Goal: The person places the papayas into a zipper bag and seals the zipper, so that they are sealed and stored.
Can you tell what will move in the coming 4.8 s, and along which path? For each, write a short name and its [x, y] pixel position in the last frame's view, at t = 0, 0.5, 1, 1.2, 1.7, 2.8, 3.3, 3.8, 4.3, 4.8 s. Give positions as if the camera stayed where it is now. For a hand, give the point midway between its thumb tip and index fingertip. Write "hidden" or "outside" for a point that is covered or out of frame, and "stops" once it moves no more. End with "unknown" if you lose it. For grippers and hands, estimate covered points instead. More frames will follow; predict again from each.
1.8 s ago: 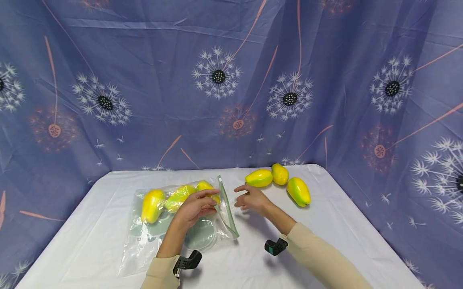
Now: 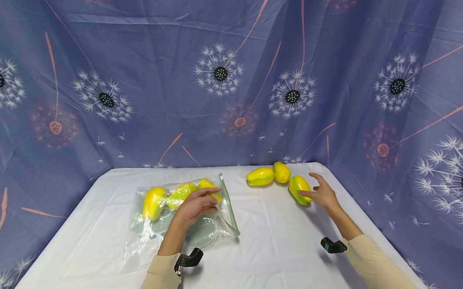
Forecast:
yellow-green papaya: [300, 190] [300, 190] [299, 190] [299, 190] [299, 189] [295, 179] [272, 177] [256, 189] [246, 201] [241, 210]
right hand: [307, 184] [304, 189] [304, 190] [304, 190] [304, 189] [300, 177] [278, 176] [261, 188] [250, 201] [244, 207]

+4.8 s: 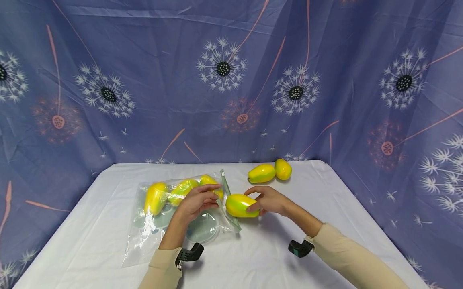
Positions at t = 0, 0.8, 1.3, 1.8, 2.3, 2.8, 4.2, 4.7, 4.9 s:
yellow-green papaya: [242, 206] [235, 208] [231, 208] [228, 209] [224, 212] [219, 214] [214, 216] [209, 219] [209, 220]
right hand: [246, 204] [239, 206] [239, 206] [239, 206] [235, 209] [235, 210] [231, 212] [227, 213] [229, 210]

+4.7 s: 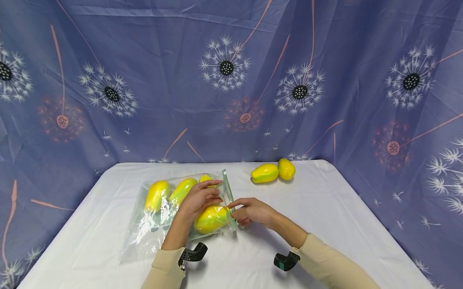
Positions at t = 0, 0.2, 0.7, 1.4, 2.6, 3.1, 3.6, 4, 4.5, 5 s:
yellow-green papaya: [265, 173] [265, 173] [265, 173] [265, 173] [258, 177] [258, 179] [256, 181] [252, 195] [248, 207] [246, 211]
right hand: [230, 213] [232, 210] [260, 174] [270, 164] [263, 176] [263, 179] [260, 183] [257, 195] [253, 208] [252, 211]

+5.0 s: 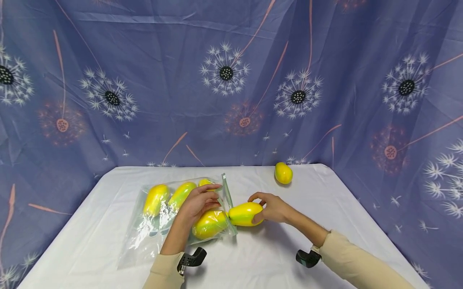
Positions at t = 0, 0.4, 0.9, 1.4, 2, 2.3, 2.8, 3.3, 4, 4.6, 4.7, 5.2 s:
yellow-green papaya: [210, 224] [207, 225] [202, 226] [196, 227] [178, 229] [173, 229] [171, 230] [167, 230] stops
yellow-green papaya: [245, 214] [242, 216] [236, 218] [226, 219] [219, 220] [214, 220] [212, 220] stops
right hand: [251, 215] [246, 217] [240, 219] [235, 217] [230, 216] [227, 216] [227, 217] [228, 219] [247, 196] [276, 178] [280, 176] [292, 175]

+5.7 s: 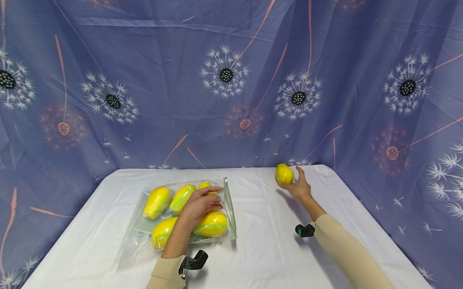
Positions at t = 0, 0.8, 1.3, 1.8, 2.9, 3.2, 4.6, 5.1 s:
yellow-green papaya: [284, 174] [284, 173] [284, 173] [284, 173] [283, 172] [284, 172] [278, 177] [259, 192]
right hand: [290, 175] [287, 171] [286, 172] [285, 173] [285, 172] [286, 172] [282, 178] [262, 194]

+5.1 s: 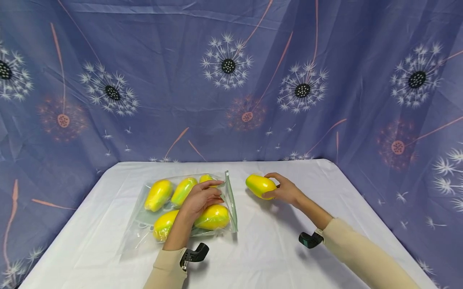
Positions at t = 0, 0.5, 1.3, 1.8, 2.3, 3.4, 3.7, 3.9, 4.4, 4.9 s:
yellow-green papaya: [212, 218] [212, 218] [212, 218] [212, 218] [212, 218] [207, 222] [204, 222] [203, 223] [197, 224] [193, 223]
yellow-green papaya: [261, 187] [253, 208] [248, 209] [248, 210] [246, 212] [240, 216] [237, 217] [235, 217] [229, 219] [225, 220]
right hand: [264, 189] [256, 208] [255, 206] [256, 208] [253, 210] [245, 214] [243, 215] [241, 215] stops

